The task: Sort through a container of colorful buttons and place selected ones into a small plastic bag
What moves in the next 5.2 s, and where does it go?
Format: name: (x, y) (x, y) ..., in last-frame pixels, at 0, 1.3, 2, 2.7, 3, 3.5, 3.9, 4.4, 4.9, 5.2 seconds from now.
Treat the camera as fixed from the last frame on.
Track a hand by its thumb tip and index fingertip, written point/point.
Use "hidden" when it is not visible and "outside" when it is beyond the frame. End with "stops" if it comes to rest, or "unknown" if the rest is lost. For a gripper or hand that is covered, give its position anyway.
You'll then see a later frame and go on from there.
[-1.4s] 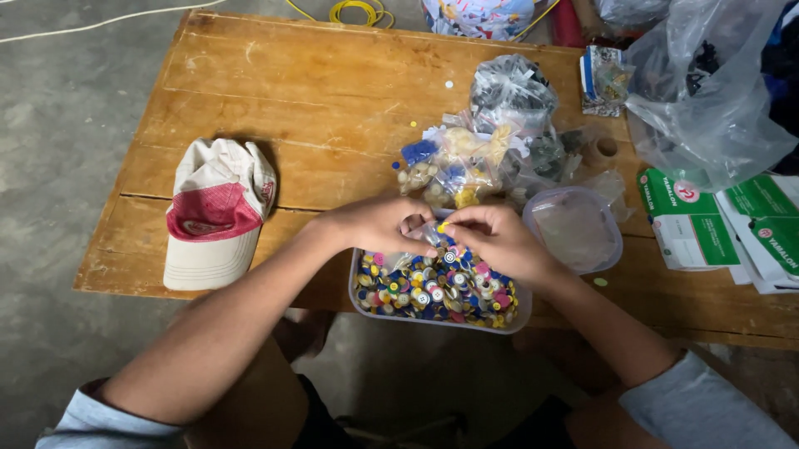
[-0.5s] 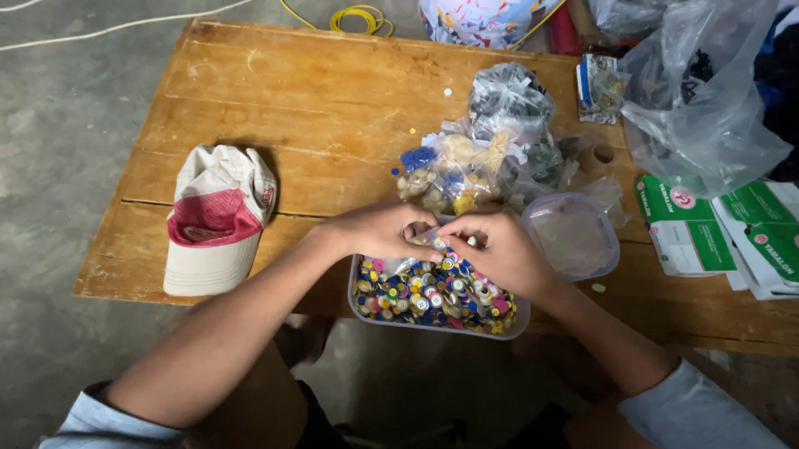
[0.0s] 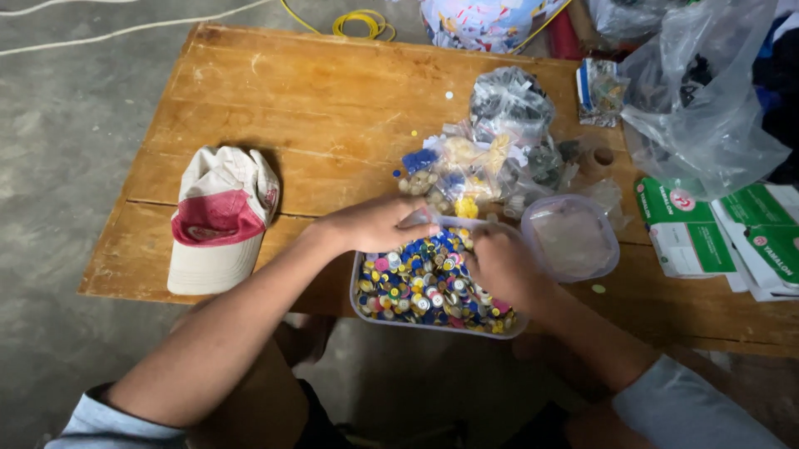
small clear plastic bag: (418, 221) (415, 228) (422, 232) (417, 216) (416, 220) (418, 230) (419, 232) (417, 240) (420, 232) (414, 224)
left hand: (437, 228)/(430, 225) (424, 234)/(425, 222) (429, 254)/(433, 226) (434, 213)/(424, 220) (432, 225)/(428, 224) (434, 240)/(429, 227) (436, 243)/(432, 228) (435, 260)/(435, 231) (441, 236)/(438, 223) (426, 204)/(427, 204)
right hand: (465, 259)/(474, 246) (450, 257)/(452, 253) (445, 236)/(447, 227) (454, 271)/(456, 264) (453, 257)/(454, 261) (445, 266)/(443, 263) (446, 272)/(444, 272) (449, 237)/(444, 229) (462, 222)/(453, 217) (477, 255)/(477, 250)

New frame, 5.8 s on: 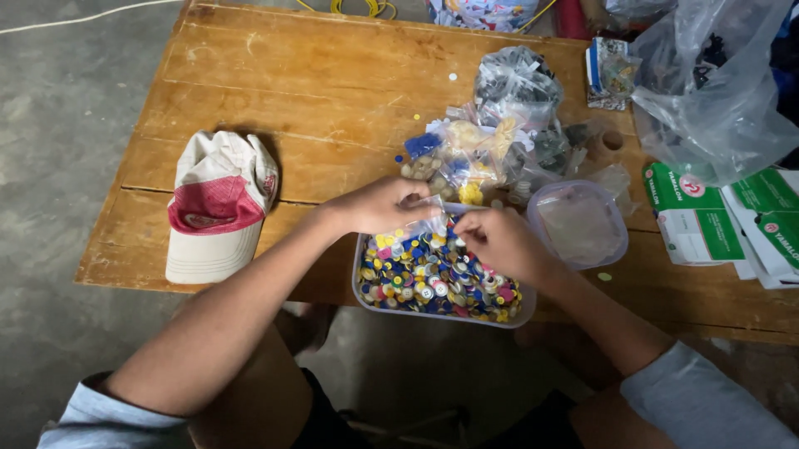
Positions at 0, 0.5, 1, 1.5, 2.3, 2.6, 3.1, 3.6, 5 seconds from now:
small clear plastic bag: (417, 221) (412, 216) (420, 200) (416, 205) (419, 203) (417, 202) (414, 205) (416, 208) (426, 213)
left hand: (435, 208)/(427, 212) (441, 186)/(432, 192) (441, 213)/(435, 197) (429, 229)/(425, 208) (434, 218)/(424, 206) (430, 218)/(420, 206) (430, 222)/(418, 212) (430, 232)/(427, 212) (445, 231)/(438, 214)
right hand: (460, 240)/(454, 239) (453, 256)/(454, 255) (456, 237)/(450, 233) (413, 245)/(421, 250) (419, 280)/(420, 266) (419, 281)/(422, 273) (435, 272)/(434, 276) (460, 225)/(456, 223) (465, 248)/(469, 245)

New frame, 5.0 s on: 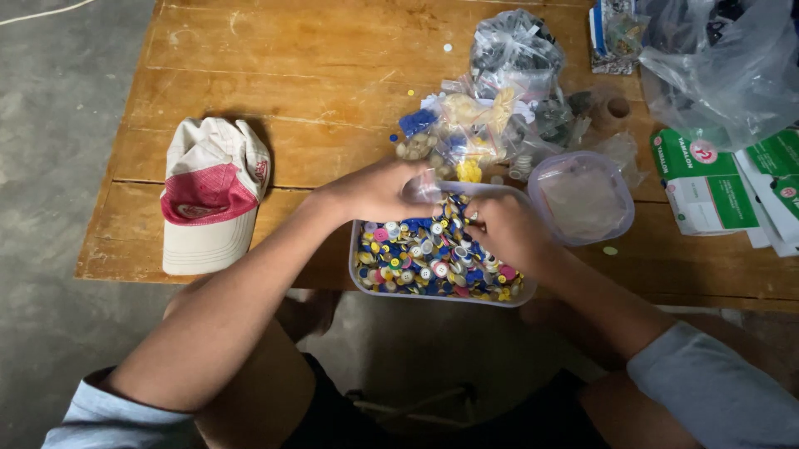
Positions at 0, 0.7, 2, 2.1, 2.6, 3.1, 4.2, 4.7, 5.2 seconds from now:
small clear plastic bag: (421, 191) (418, 188) (417, 191) (417, 192) (420, 193) (420, 194) (421, 211) (424, 205) (417, 199)
left hand: (441, 209)/(434, 192) (427, 216)/(425, 193) (431, 214)/(423, 199) (431, 216)/(421, 198) (433, 219)/(426, 200) (434, 220)/(425, 200) (413, 238)/(430, 206) (414, 225)/(433, 199) (414, 216)/(424, 203)
right hand: (465, 227)/(469, 223) (456, 229)/(458, 222) (437, 230)/(436, 230) (438, 231)/(439, 228) (473, 226)/(473, 229) (457, 226)/(452, 230) (451, 227)/(449, 226) (458, 222)/(454, 221) (432, 229)/(427, 223)

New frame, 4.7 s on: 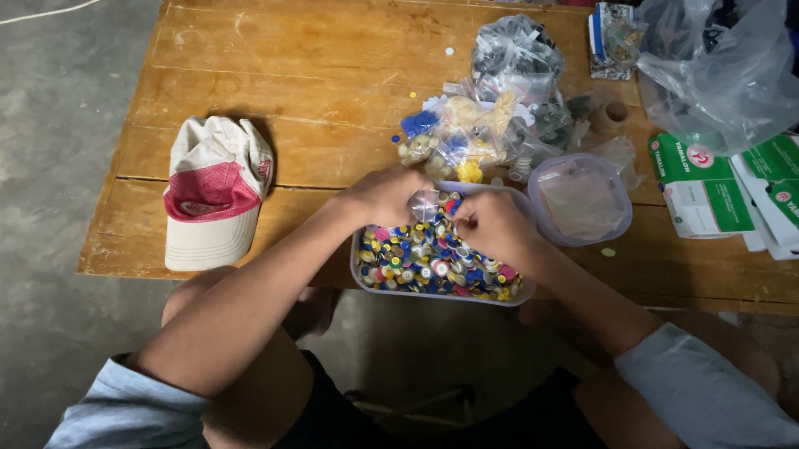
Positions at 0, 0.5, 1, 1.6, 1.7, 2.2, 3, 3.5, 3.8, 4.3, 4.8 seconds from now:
small clear plastic bag: (423, 206) (416, 200) (419, 176) (415, 199) (417, 201) (421, 210) (426, 205) (424, 206) (429, 185) (433, 176) (431, 168)
yellow button: hidden (440, 222) (432, 206) (448, 202) (450, 203) hidden hidden hidden hidden hidden (480, 208)
left hand: (414, 225)/(432, 200) (414, 216)/(423, 203) (427, 201)/(435, 178) (401, 217)/(418, 200) (402, 215)/(417, 202) (403, 225)/(412, 222) (415, 216)/(422, 214) (419, 212)/(421, 211) (432, 199)/(439, 188) (450, 192)/(451, 179) (449, 187)/(451, 172)
right hand: (456, 223)/(453, 222) (432, 229)/(426, 223) (429, 201)/(425, 196) (454, 206)/(445, 191) (457, 207)/(447, 193) (463, 214)/(455, 218) (446, 220)/(442, 219) (442, 217)/(439, 217) (453, 209)/(446, 199) (460, 193)/(449, 186) (463, 192)/(453, 191)

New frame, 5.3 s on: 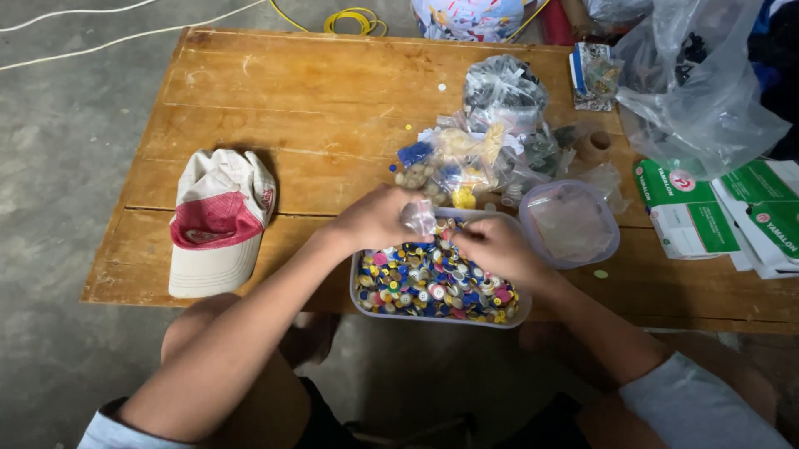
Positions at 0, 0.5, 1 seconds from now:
small clear plastic bag: (418, 218) (432, 225) (440, 226)
yellow button: (475, 227) (476, 221) (466, 212)
left hand: (430, 243)/(429, 217) (465, 247)/(443, 236) (477, 250)/(446, 234)
right hand: (452, 242)/(459, 257) (479, 216)/(452, 204) (472, 217)/(453, 191)

